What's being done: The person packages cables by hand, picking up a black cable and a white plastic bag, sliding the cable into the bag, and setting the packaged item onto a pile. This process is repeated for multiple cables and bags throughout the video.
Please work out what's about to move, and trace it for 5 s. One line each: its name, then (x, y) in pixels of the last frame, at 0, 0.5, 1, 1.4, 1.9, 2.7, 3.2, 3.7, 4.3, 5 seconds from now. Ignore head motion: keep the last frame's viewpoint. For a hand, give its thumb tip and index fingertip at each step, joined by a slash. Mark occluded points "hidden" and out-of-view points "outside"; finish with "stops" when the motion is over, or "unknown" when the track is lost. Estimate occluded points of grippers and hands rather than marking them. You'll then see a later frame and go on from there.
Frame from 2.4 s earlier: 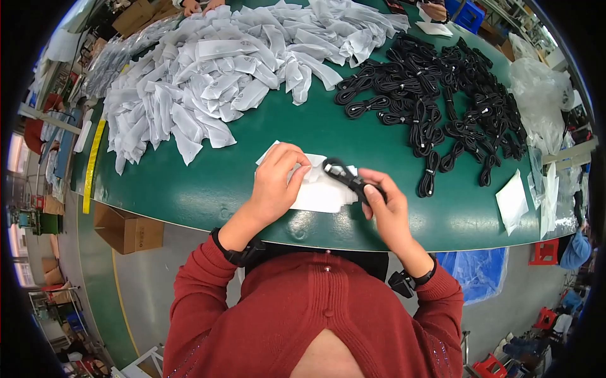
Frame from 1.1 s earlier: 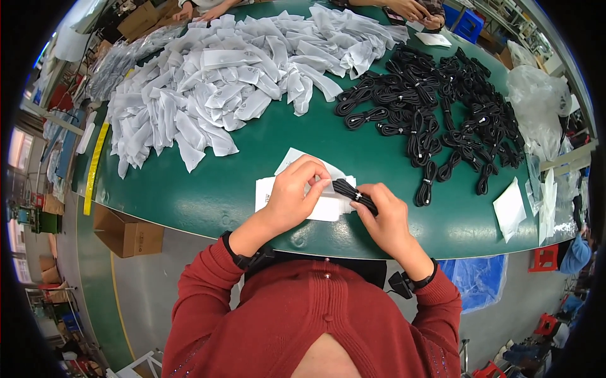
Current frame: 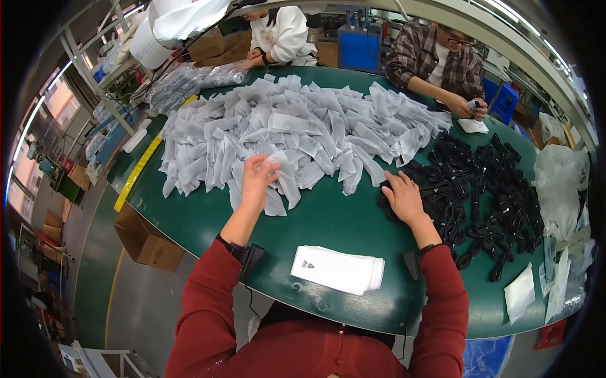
coiled black cable: hidden (414, 228) (412, 228) (399, 255) (398, 272) (384, 293) (381, 273) hidden hidden hidden
white plastic bag: hidden hidden hidden hidden (331, 267) (342, 258) (354, 274) (340, 238) (270, 198) (270, 198)
coiled black cable: hidden hidden hidden hidden (436, 252) (436, 252) (436, 252) (436, 252) (426, 248) (384, 282)
left hand: (267, 160)/(267, 157) (330, 295)/(345, 255) (332, 291)/(343, 251) (341, 283)/(346, 251) (359, 278)/(363, 272) (361, 282)/(363, 280) (358, 267)/(356, 264) (336, 219)/(337, 220) (340, 262)/(342, 257) (355, 272)/(353, 270)
right hand: (385, 190)/(389, 180) (399, 251)/(405, 237) (412, 241)/(415, 220) (404, 270)/(403, 245) (399, 281)/(402, 262) (382, 296)/(380, 285) (378, 277)/(389, 264) (395, 268)/(400, 258) (426, 262)/(434, 250) (384, 294)/(391, 278)

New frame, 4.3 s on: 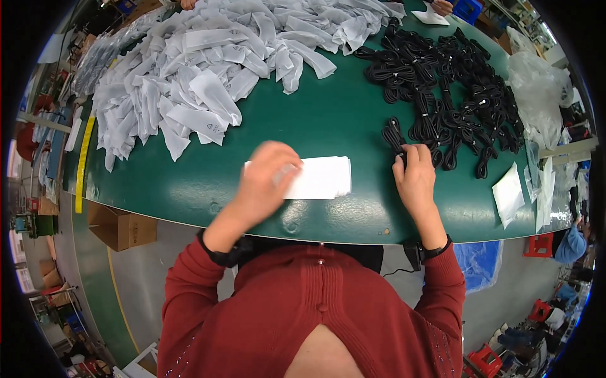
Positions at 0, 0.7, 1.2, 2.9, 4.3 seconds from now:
coiled black cable: (397, 140) (354, 185) (349, 202) hidden hidden
white plastic bag: (307, 179) (296, 179) (291, 162) (246, 76) hidden
coiled black cable: hidden (388, 148) (388, 148) (356, 187) hidden
white plastic bag: hidden hidden hidden (295, 180) (233, 89)
left hand: (296, 171)/(296, 164) (319, 179)/(316, 177) (329, 196)/(329, 194) (320, 185)/(318, 180) (311, 181)/(312, 169)
right hand: (401, 157)/(407, 142) (358, 199)/(362, 179) (346, 204)/(348, 198) (365, 195)/(364, 175) (420, 183)/(429, 170)

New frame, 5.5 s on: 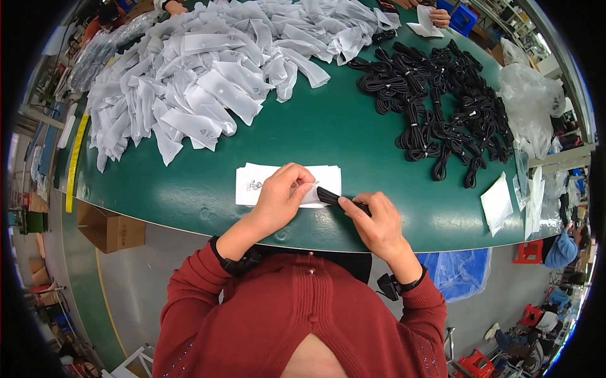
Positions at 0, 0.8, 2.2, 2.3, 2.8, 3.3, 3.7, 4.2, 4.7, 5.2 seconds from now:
coiled black cable: (341, 201) (262, 86) hidden hidden hidden hidden hidden hidden hidden hidden
white plastic bag: (287, 185) (281, 114) (243, 90) (243, 90) (243, 90) (243, 90) (243, 90) (243, 90) hidden hidden
coiled black cable: hidden hidden (345, 186) (343, 192) (345, 207) (338, 203) (346, 183) hidden hidden hidden
white plastic bag: hidden (288, 186) (283, 187) (285, 187) (281, 179) (282, 181) (310, 189) (283, 137) (246, 92) (246, 92)
coiled black cable: hidden hidden (398, 148) (398, 148) (398, 148) (398, 148) (398, 148) (398, 148) (376, 162) (362, 171)
left hand: (308, 186)/(309, 186) (263, 111)/(267, 115) (314, 191)/(313, 187) (312, 191)/(311, 187) (317, 199)/(317, 197) (318, 194)/(316, 190) (318, 177)/(315, 175) (245, 109)/(252, 110) (291, 174)/(290, 165) (316, 194)/(315, 189)
right hand: (356, 209)/(345, 198) (396, 135)/(408, 118) (357, 198)/(351, 177) (354, 203)/(347, 182) (342, 207)/(334, 198) (336, 209)/(338, 195) (340, 200)/(357, 180) (369, 169)/(377, 147) (388, 174)/(398, 149) (371, 188)/(372, 174)

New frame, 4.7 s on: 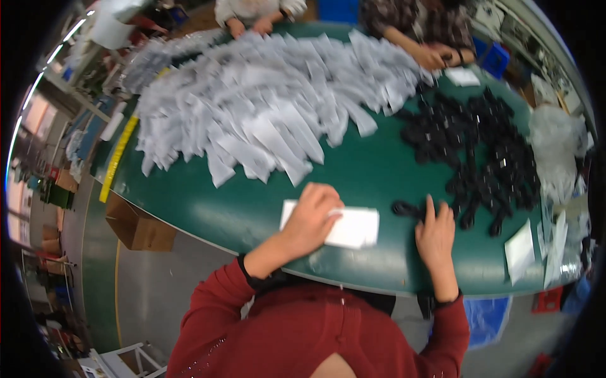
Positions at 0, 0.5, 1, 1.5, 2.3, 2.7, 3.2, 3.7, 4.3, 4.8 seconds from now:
coiled black cable: (412, 210) (400, 218) (378, 249) (387, 233) hidden hidden hidden hidden hidden hidden
white plastic bag: (331, 225) (327, 224) (327, 215) (353, 230) (304, 137) stops
coiled black cable: hidden hidden hidden hidden hidden hidden (465, 179) (380, 227) (378, 234) (382, 234)
white plastic bag: hidden hidden hidden hidden (330, 223) (330, 223) (330, 223) (326, 222) (332, 225) (327, 211)
left hand: (335, 214)/(336, 205) (354, 234)/(355, 229) (352, 235)/(352, 232) (350, 228)/(350, 224) (318, 212)/(318, 175) (342, 244)/(349, 216) (353, 236)/(351, 232) (347, 222)/(346, 221) (344, 220)/(343, 219) (356, 229)/(356, 228)
right hand: (422, 221)/(432, 198) (405, 233)/(407, 221) (383, 255)/(383, 245) (368, 235)/(376, 219) (499, 196)/(510, 191) (455, 172)/(462, 165) (464, 185)/(464, 178) (391, 239)/(391, 220) (388, 244)/(381, 227) (374, 241)/(375, 226)

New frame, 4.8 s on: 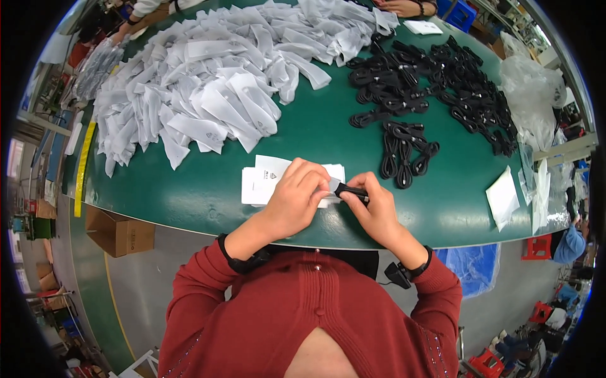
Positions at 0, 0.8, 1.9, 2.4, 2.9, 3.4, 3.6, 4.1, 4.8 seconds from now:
white plastic bag: (289, 176) (238, 104) (243, 113) (243, 113) (243, 113) hidden hidden hidden hidden
coiled black cable: (369, 118) (373, 124) (368, 175) (347, 194) (349, 204) (340, 188) hidden hidden hidden
white plastic bag: hidden (292, 186) (292, 186) (294, 190) (297, 176) (314, 191) (296, 159) (245, 131) (245, 131)
left hand: (321, 190)/(321, 188) (234, 113)/(227, 105) (322, 194)/(323, 184) (316, 189)/(314, 186) (324, 201)/(323, 198) (318, 181)/(314, 179) (276, 136)/(276, 136) (285, 172)/(281, 159) (316, 196)/(315, 185)
right hand: (344, 200)/(343, 185) (384, 128)/(376, 113) (367, 185)/(367, 164) (354, 202)/(352, 184) (342, 208)/(341, 196) (342, 194)/(340, 176) (378, 174)/(383, 154) (399, 181)/(398, 155) (390, 174)/(390, 152)

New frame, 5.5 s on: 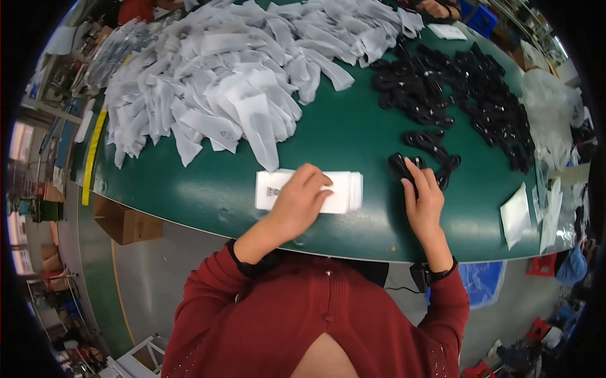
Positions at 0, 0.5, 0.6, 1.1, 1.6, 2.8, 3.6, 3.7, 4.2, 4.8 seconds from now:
coiled black cable: (401, 170) (370, 204) (366, 206) (371, 219) (359, 212) hidden hidden hidden hidden hidden
white plastic bag: (307, 191) (310, 198) (310, 198) (319, 201) (324, 213) hidden hidden hidden hidden hidden
coiled black cable: hidden (420, 188) (420, 188) (420, 188) (420, 188) (405, 187) (375, 205) (374, 205) (368, 219) (358, 208)
white plastic bag: hidden hidden hidden hidden hidden (312, 197) (305, 193) (306, 192) (307, 181) (327, 199)
left hand: (328, 198)/(329, 188) (335, 200)/(334, 197) (333, 199)/(333, 196) (339, 213)/(342, 212) (341, 208)/(339, 205) (264, 131)/(262, 98) (335, 201)/(335, 196) (334, 201)/(334, 196) (339, 212)/(339, 211) (339, 211)/(335, 206)
right hand: (406, 181)/(408, 161) (377, 213)/(372, 194) (373, 215)/(367, 197) (365, 220)/(360, 205) (357, 216)/(368, 192) (411, 206)/(412, 182) (374, 213)/(378, 193) (374, 215)/(377, 194) (367, 219)/(366, 208) (356, 216)/(365, 195)

